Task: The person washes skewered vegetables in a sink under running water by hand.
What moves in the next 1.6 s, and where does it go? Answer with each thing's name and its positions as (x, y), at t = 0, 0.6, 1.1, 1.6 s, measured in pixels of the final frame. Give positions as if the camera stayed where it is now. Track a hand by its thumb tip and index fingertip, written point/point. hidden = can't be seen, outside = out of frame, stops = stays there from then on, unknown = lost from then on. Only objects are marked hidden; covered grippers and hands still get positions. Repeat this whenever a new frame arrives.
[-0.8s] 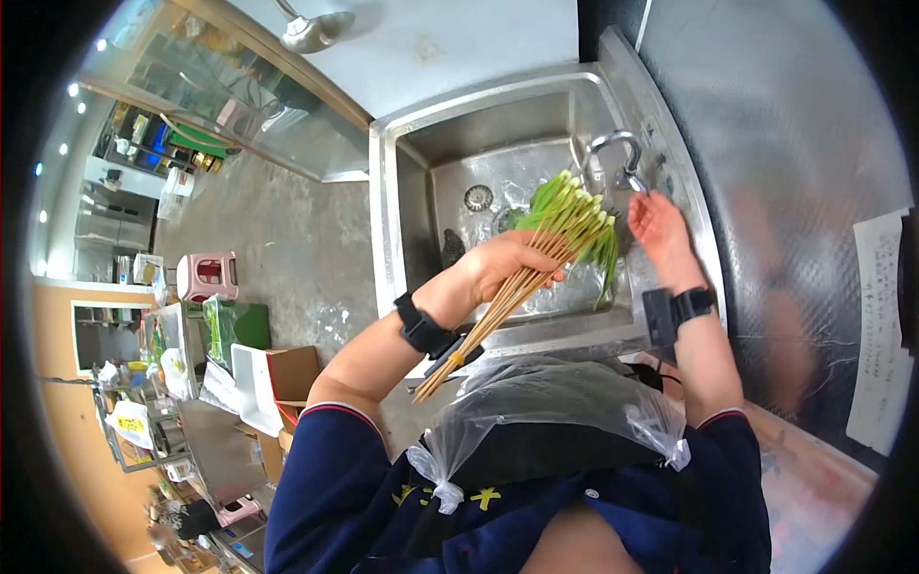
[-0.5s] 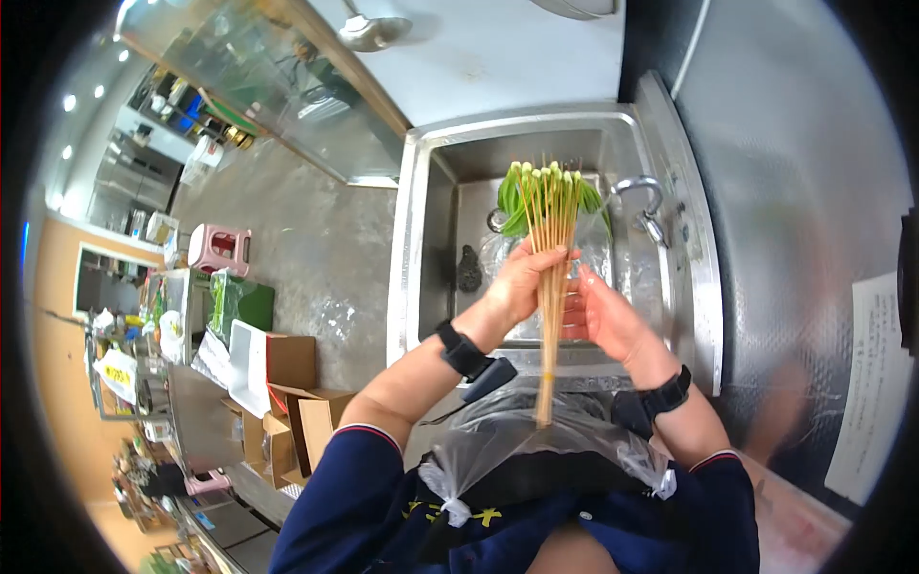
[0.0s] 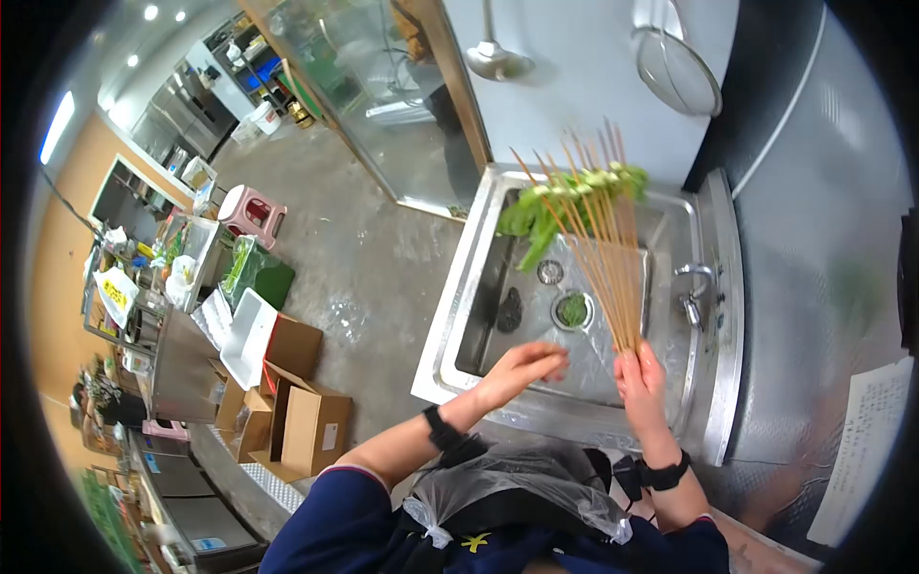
bunch of skewered green vegetables: (600, 244) (504, 279) (264, 194) (230, 170)
left hand: (558, 357)/(567, 349) (267, 367)/(278, 367) (252, 281)/(262, 281) (237, 165)/(244, 163)
right hand: (624, 350)/(613, 348) (502, 357)/(502, 357) (273, 231)/(277, 228) (240, 187)/(245, 186)

